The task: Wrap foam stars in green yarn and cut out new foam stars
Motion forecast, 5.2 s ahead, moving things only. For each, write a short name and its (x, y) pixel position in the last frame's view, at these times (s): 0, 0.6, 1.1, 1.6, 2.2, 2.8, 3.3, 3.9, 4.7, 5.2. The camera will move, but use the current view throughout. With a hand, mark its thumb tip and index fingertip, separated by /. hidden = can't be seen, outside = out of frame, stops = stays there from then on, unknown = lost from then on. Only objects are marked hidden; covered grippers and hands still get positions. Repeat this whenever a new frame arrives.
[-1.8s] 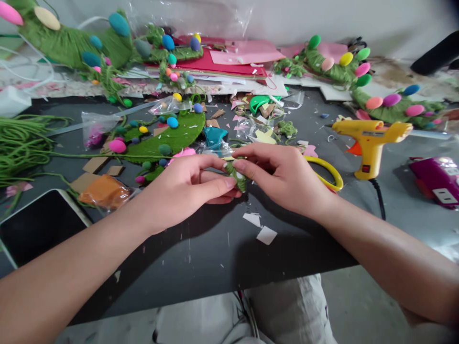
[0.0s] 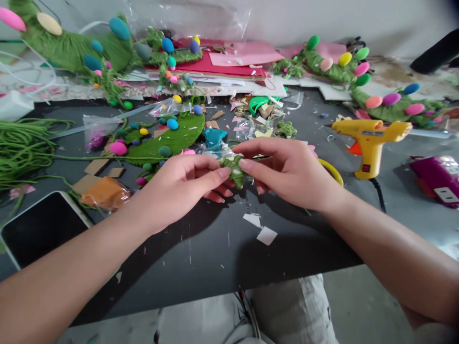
small foam star wrapped in green yarn: (235, 170) (238, 172) (240, 179) (236, 165) (237, 173) (235, 179) (234, 175) (229, 164) (227, 174) (231, 172)
left hand: (240, 171)/(231, 181) (242, 175)/(233, 187) (239, 173)/(241, 174) (235, 163)/(235, 156) (236, 174)/(234, 160) (242, 180)/(235, 169) (240, 184)/(226, 173) (233, 170)/(218, 161) (240, 179)/(233, 158) (241, 186)/(235, 155)
right hand: (236, 164)/(230, 154) (236, 157)/(230, 162) (233, 167)/(230, 159) (231, 166)/(232, 157) (240, 156)/(234, 160) (236, 174)/(231, 162) (235, 166)/(233, 159) (251, 171)/(241, 149) (236, 175)/(232, 178) (246, 171)/(237, 175)

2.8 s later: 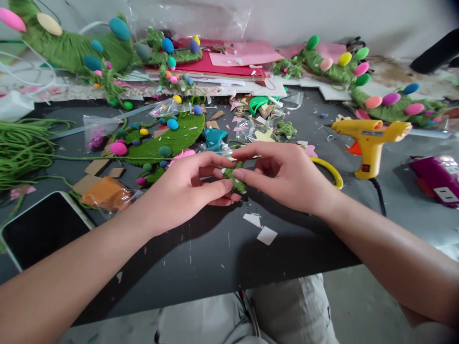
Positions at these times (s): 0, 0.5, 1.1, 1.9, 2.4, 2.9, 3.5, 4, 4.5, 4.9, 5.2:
small foam star wrapped in green yarn: (235, 179) (234, 175) (229, 164) (227, 174) (232, 172) (229, 172) (235, 175) (228, 165) (228, 171) stops
left hand: (242, 180)/(235, 169) (240, 184)/(226, 173) (234, 170)/(218, 161) (240, 179)/(233, 158) (241, 186)/(235, 155) (240, 183)/(235, 155) (237, 185)/(237, 158) (232, 174)/(228, 149) (234, 177)/(231, 155) (239, 184)/(236, 158) (238, 183)/(235, 157)
right hand: (236, 174)/(231, 162) (235, 166)/(233, 159) (251, 171)/(241, 149) (236, 175)/(232, 178) (247, 171)/(237, 175) (239, 172)/(235, 172) (237, 166)/(235, 157) (248, 168)/(245, 153) (243, 172)/(236, 174) (240, 175)/(237, 176) (238, 174)/(233, 178)

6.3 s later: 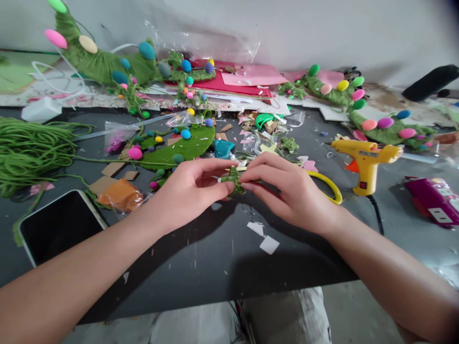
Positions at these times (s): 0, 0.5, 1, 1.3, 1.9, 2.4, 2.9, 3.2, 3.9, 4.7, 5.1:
small foam star wrapped in green yarn: (234, 181) (226, 170) (216, 161) (213, 160) (213, 157) (212, 155) (208, 158) (215, 159) (216, 158) (227, 167) (229, 172)
scissors with red and yellow handles: (323, 187) (323, 187) (323, 187) (323, 187) (323, 187) (303, 185) (316, 188) (293, 183) (303, 172) (314, 169) (314, 169)
left hand: (244, 185)/(241, 167) (224, 177)/(233, 156) (214, 168)/(223, 148) (213, 165)/(222, 145) (214, 164)/(221, 144) (213, 165)/(215, 146) (207, 161)/(219, 148) (207, 166)/(221, 154) (212, 164)/(218, 152) (232, 172)/(228, 156) (231, 174)/(228, 158)
right hand: (248, 187)/(241, 190) (284, 150)/(287, 165) (303, 139)/(306, 149) (304, 139)/(301, 140) (299, 134)/(307, 148) (317, 204)/(327, 200) (320, 196)/(331, 183) (299, 195)/(311, 181) (306, 178)/(328, 179) (241, 172)/(228, 168) (246, 171)/(234, 171)

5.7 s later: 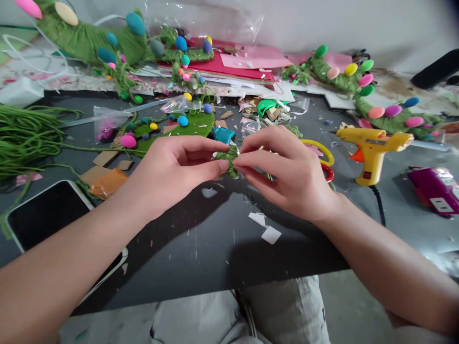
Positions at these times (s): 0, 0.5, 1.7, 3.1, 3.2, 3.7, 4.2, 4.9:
yellow hot glue gun: (373, 145) (373, 145) (373, 147) (307, 162) (306, 162) (304, 162) (304, 164) (304, 167)
left hand: (233, 165)/(228, 149) (235, 167)/(231, 151) (232, 163)/(229, 150) (226, 156)/(225, 148) (225, 156)/(225, 147) (229, 156)/(226, 147) stops
right hand: (246, 165)/(234, 171) (245, 164)/(243, 172) (349, 167)/(364, 172) (284, 178)/(285, 194) (282, 178)/(284, 192) (281, 181)/(283, 191) (279, 182)/(289, 199) (278, 183)/(287, 202)

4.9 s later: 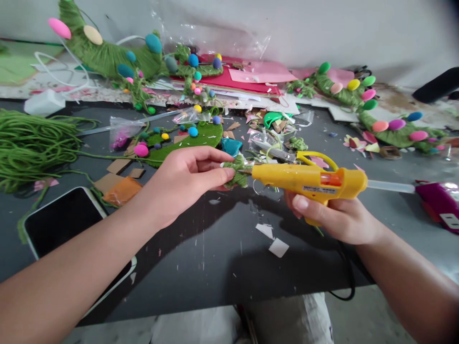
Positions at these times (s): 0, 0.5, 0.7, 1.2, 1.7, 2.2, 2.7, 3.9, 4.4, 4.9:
yellow hot glue gun: (315, 183) (316, 185) (316, 185) (320, 179) (404, 160) (383, 154) stops
right hand: (289, 198)/(296, 216) (289, 201)/(293, 218) (289, 205)/(298, 222) (300, 196)/(291, 201) (367, 167)/(355, 179) (359, 167)/(374, 172) (275, 195)/(258, 171) (249, 210)/(237, 173) (254, 205)/(242, 172) (248, 216)/(237, 175)

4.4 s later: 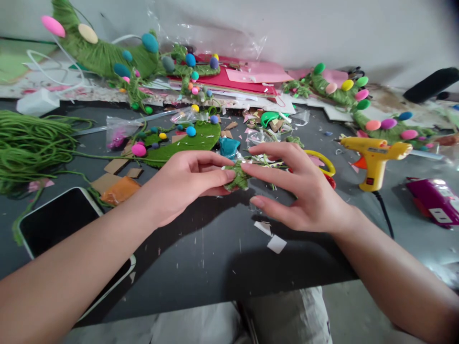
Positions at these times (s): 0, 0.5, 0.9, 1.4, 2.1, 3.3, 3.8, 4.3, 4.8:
right hand: (253, 202)/(240, 171) (247, 214)/(235, 174) (248, 214)/(238, 173) (248, 212)/(239, 170) (248, 210)/(242, 181) (245, 216)/(237, 178) (245, 212)/(236, 178) (245, 208)/(235, 177) (245, 206)/(237, 176)

